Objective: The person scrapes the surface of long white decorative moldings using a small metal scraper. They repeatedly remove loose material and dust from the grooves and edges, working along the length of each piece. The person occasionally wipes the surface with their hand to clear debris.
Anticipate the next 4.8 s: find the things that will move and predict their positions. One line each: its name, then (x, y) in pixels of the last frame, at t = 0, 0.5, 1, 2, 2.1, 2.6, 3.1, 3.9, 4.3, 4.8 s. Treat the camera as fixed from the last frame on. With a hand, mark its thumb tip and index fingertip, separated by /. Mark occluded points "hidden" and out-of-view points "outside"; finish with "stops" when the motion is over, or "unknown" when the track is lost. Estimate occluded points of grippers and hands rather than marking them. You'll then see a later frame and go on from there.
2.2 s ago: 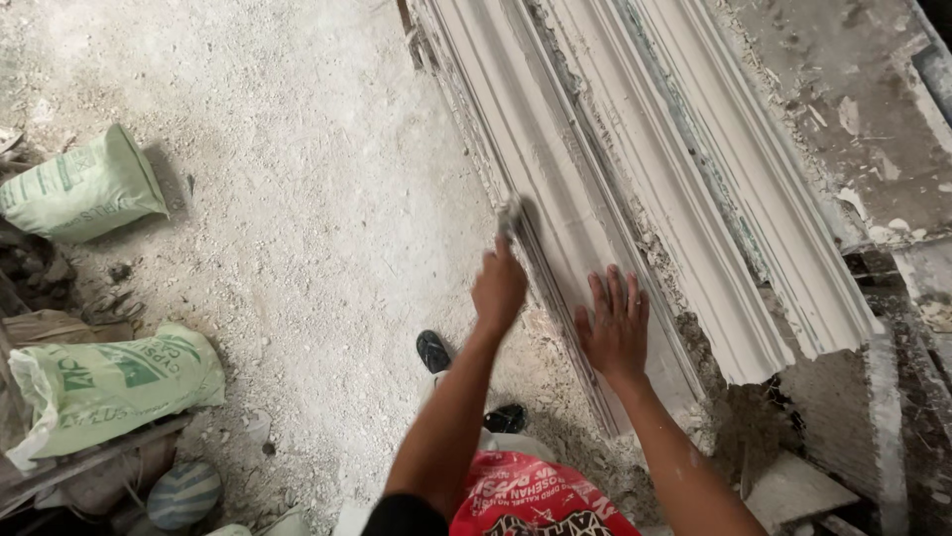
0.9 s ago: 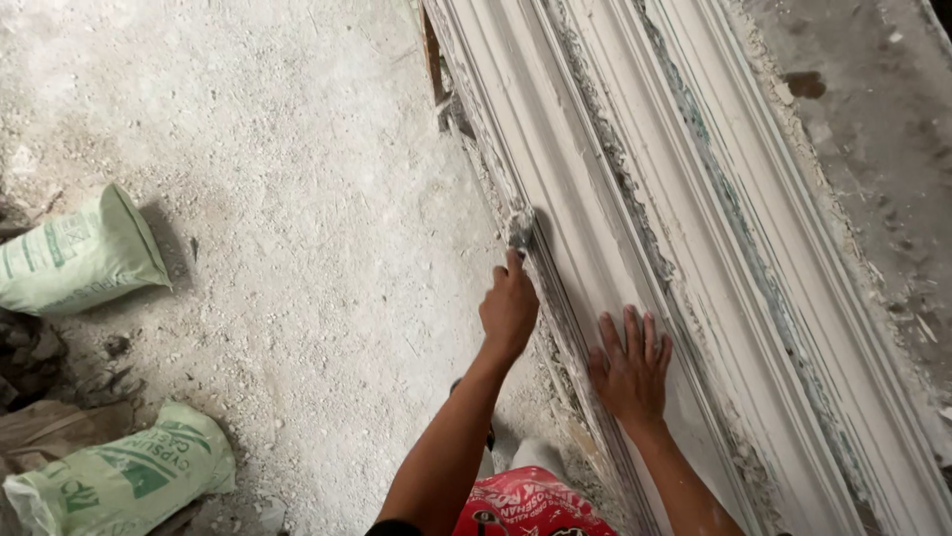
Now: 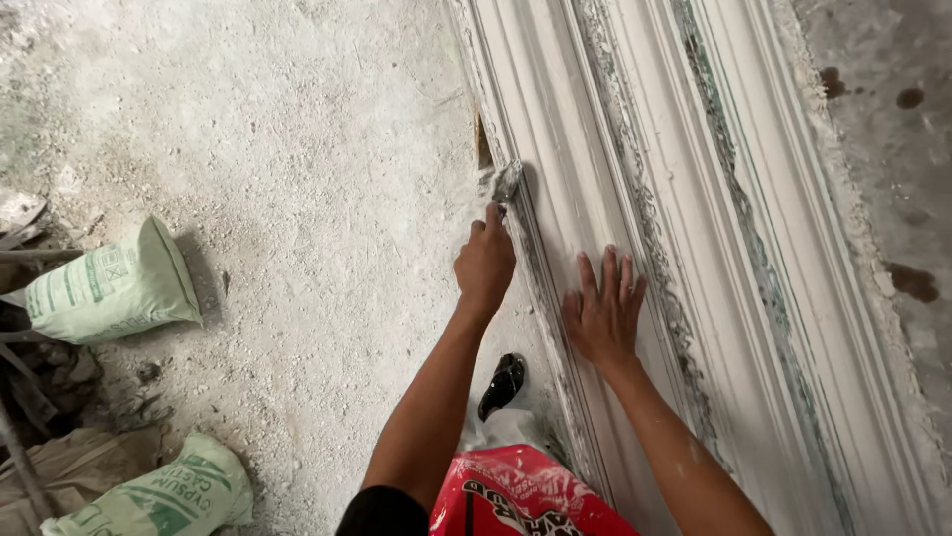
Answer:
small metal scraper: (501, 195) (496, 154) (476, 57) outside outside outside outside outside outside outside
left hand: (504, 238)/(495, 216) (494, 181)/(483, 151) (476, 105)/(467, 74) outside outside outside outside outside outside outside
right hand: (570, 298)/(584, 260) (566, 251)/(583, 215) (543, 163)/(558, 129) (496, 20)/outside (496, 24)/outside outside outside outside outside outside

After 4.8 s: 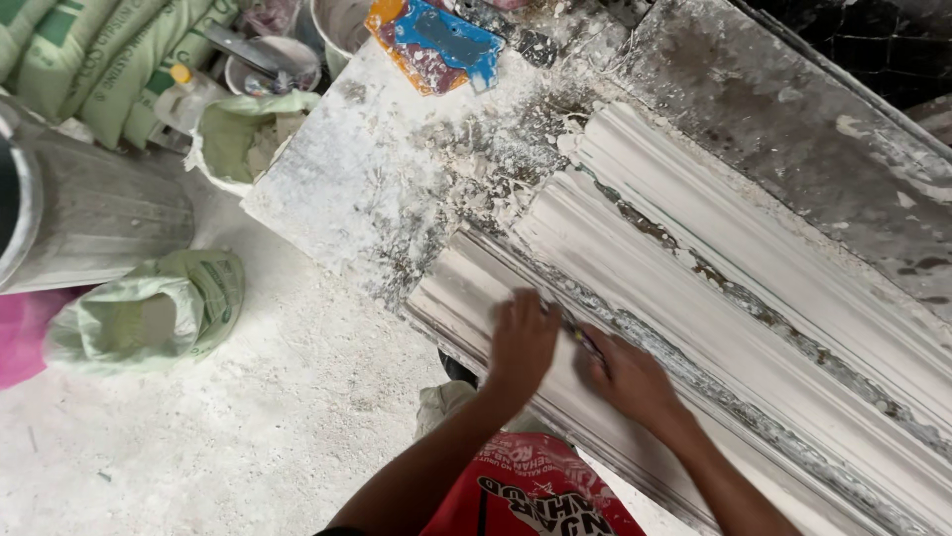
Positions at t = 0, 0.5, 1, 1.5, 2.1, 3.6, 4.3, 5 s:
small metal scraper: (568, 323) (545, 295) (480, 233) (581, 323) (611, 369) (777, 446) (758, 448) (817, 489)
left hand: (547, 333)/(544, 310) (437, 282)/(462, 237) (475, 256)/(482, 259) (560, 319)/(575, 314) (573, 360)/(602, 364) (768, 448)/(752, 427) (749, 460)/(742, 436) (814, 496)/(806, 469)
right hand: (588, 360)/(584, 327) (542, 322)/(539, 284) (484, 290)/(487, 276) (726, 521)/outside (695, 503)/(743, 530) (727, 513)/outside outside outside

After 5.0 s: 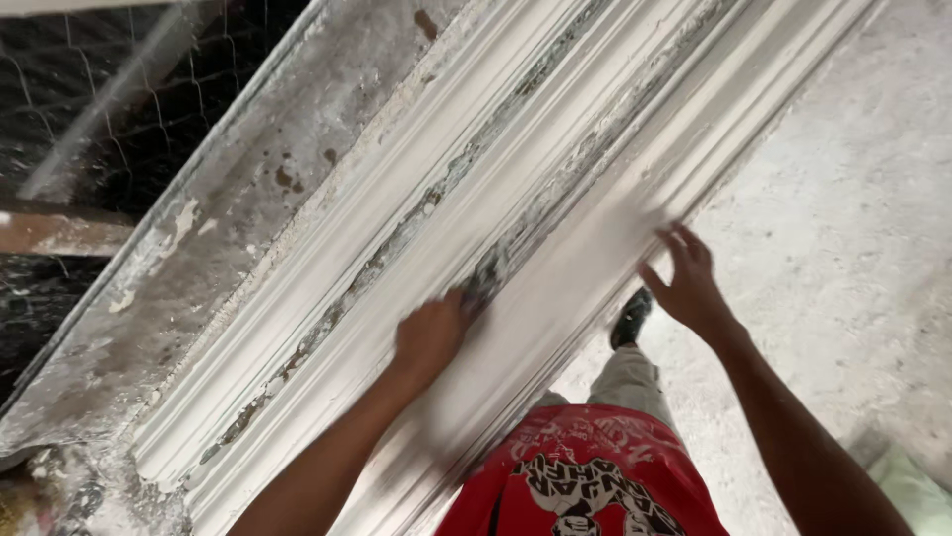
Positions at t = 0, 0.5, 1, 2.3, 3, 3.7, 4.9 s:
small metal scraper: (476, 292) (629, 107) (627, 109) (587, 145) (705, 29) (699, 18) outside
left hand: (474, 305)/(462, 293) (618, 129)/(606, 129) (616, 124)/(601, 128) (598, 145)/(566, 154) (704, 51)/(684, 45) (695, 33)/(676, 26) outside
right hand: (634, 271)/(652, 229) (693, 119)/(734, 73) (688, 157)/(725, 95) (804, 11)/outside (815, 13)/outside (797, 19)/outside (815, 28)/outside

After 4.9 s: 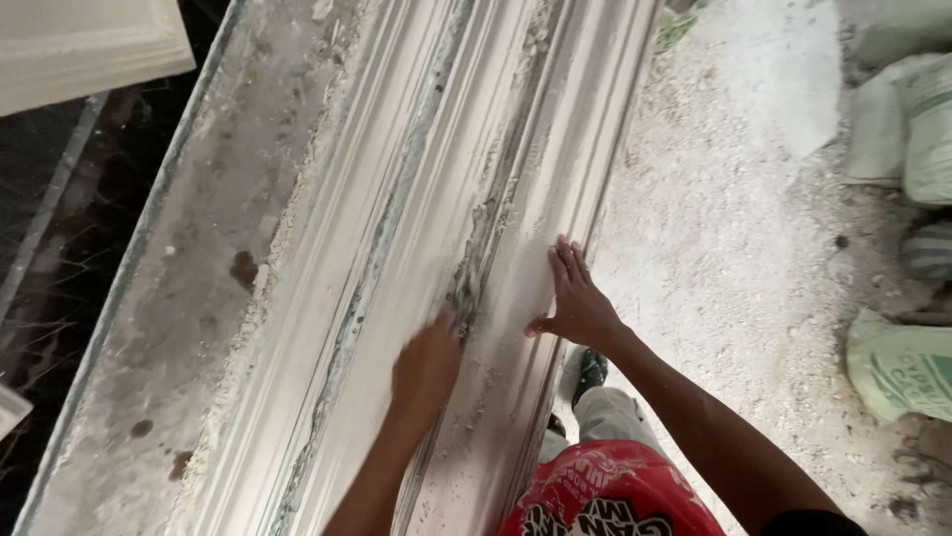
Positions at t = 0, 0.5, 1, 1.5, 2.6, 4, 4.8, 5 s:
small metal scraper: (461, 302) (504, 148) (451, 378) (533, 122) (501, 167) (550, 15) outside (547, 102)
left hand: (453, 335)/(446, 312) (501, 162)/(495, 160) (431, 430)/(445, 385) (528, 147)/(530, 131) (507, 190)/(499, 164) (548, 41)/(545, 17) (578, 1)/outside (567, 126)/(543, 121)
right hand: (527, 339)/(557, 250) (520, 347)/(544, 265) (568, 187)/(586, 114) (568, 178)/(586, 104) (621, 22)/outside (614, 27)/outside (615, 29)/outside (595, 13)/outside

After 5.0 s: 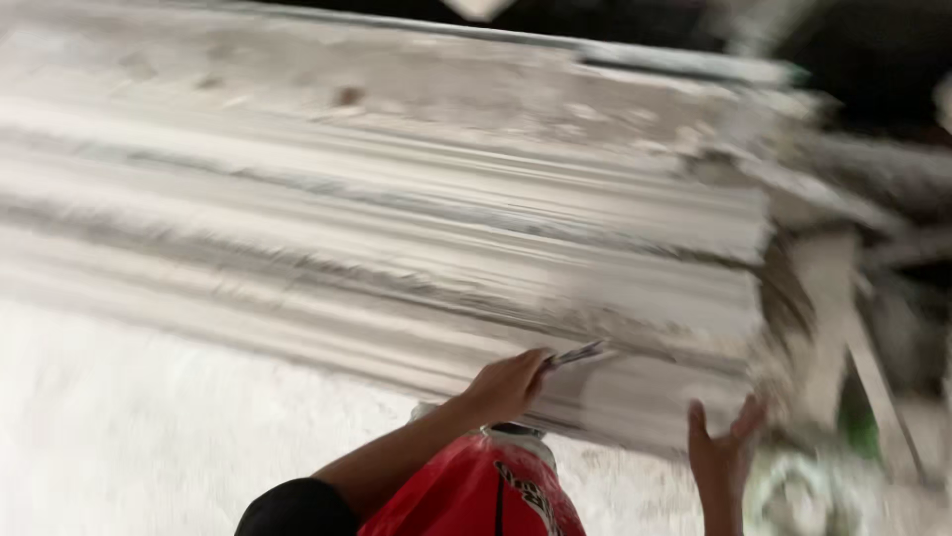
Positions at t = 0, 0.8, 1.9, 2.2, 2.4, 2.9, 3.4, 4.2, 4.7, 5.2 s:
small metal scraper: (567, 356) (115, 440) outside outside outside outside outside outside outside outside
left hand: (543, 378)/(549, 354) (104, 439)/(144, 444) outside outside outside outside outside outside outside outside
right hand: (694, 404)/(766, 399) (119, 434)/(106, 372) outside outside outside outside outside outside outside outside

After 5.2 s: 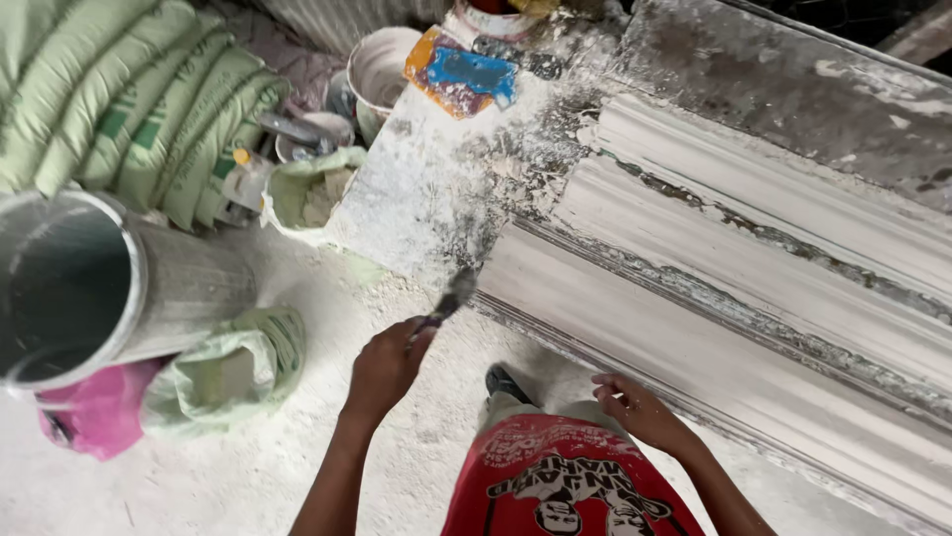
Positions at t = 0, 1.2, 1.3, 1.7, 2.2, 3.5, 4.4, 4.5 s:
small metal scraper: (445, 305) (527, 318) (582, 349) (638, 393) (716, 433) (763, 440) (800, 484) (794, 482)
left hand: (429, 336)/(425, 331) (507, 312)/(519, 312) (544, 344)/(577, 347) (611, 384)/(635, 383) (682, 424)/(693, 419) (762, 446)/(742, 422) (752, 459)/(809, 470) (750, 454)/(806, 472)
right hand: (599, 392)/(596, 381) (665, 409)/(726, 424) (668, 411)/(717, 426) (688, 437)/(721, 432) (663, 442)/(717, 448) (833, 510)/(874, 518) outside outside

